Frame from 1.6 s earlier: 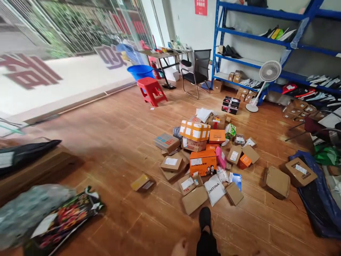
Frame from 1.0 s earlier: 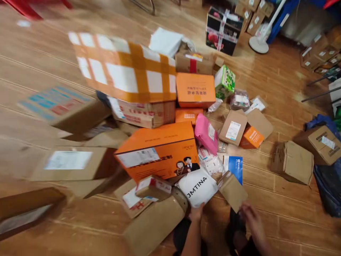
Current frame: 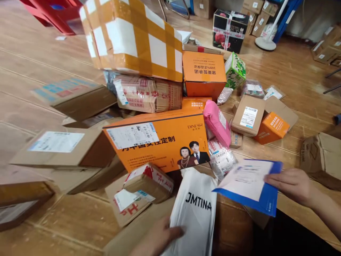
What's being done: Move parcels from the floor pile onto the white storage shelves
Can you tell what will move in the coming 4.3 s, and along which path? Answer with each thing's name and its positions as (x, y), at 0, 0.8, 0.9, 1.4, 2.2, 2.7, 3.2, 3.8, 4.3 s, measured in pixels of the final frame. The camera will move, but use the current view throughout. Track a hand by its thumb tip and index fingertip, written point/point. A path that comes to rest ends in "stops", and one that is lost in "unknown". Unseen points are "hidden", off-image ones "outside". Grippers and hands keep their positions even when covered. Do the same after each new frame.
white JMTINA mailer bag: (215, 194) (234, 198) (237, 195) (234, 190) (240, 189) (238, 203) hidden hidden hidden
blue and white envelope: (250, 185) (266, 172) (262, 169) (254, 161) (224, 214) (216, 222) (213, 214) (194, 182) (194, 183)
translucent plastic parcel with red print: (221, 159) (221, 159) (221, 159) (221, 159) (222, 157) (229, 164) (245, 194) (218, 197) (216, 197)
pink mailer bag: (217, 123) (217, 123) (217, 123) (217, 123) (217, 123) (217, 123) (217, 123) (217, 123) (231, 135)
right hand: (280, 187)/(268, 183) (284, 162)/(278, 165) (281, 162)/(278, 167) (266, 172)/(266, 171) (225, 166)/(229, 159) (232, 165)/(230, 167) (263, 197)/(250, 192) (219, 150)/(225, 137) (242, 153)/(243, 138)

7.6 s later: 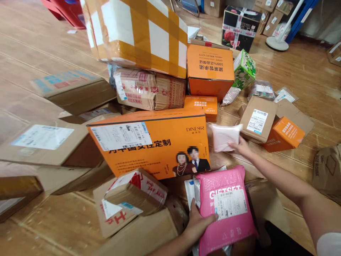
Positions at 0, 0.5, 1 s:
translucent plastic parcel with red print: (197, 196) (201, 201) (205, 208)
small white plastic pouch: (226, 137) (232, 160) (241, 191)

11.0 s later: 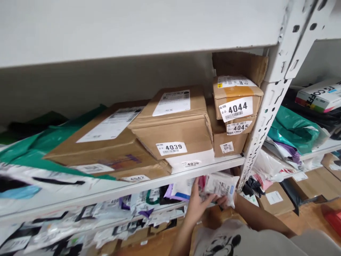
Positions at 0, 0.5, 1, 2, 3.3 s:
small white plastic pouch: (221, 188) (173, 236) (109, 253) outside (78, 171)
left hand: (210, 193)/(202, 178) (171, 245)/(163, 243) outside (66, 183)/(73, 168) outside
right hand: (214, 185)/(211, 188) (210, 246)/(194, 204) outside/(148, 218) outside (79, 185)/(80, 161)

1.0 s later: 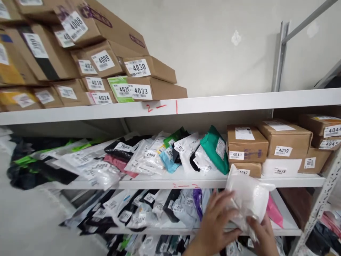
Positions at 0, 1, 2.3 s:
small white plastic pouch: (248, 201) (201, 137) (208, 156)
left hand: (234, 221)/(234, 211) (215, 157)/(217, 151) (183, 138)/(186, 138)
right hand: (249, 217)/(249, 199) (201, 139)/(203, 125) (210, 164)/(208, 151)

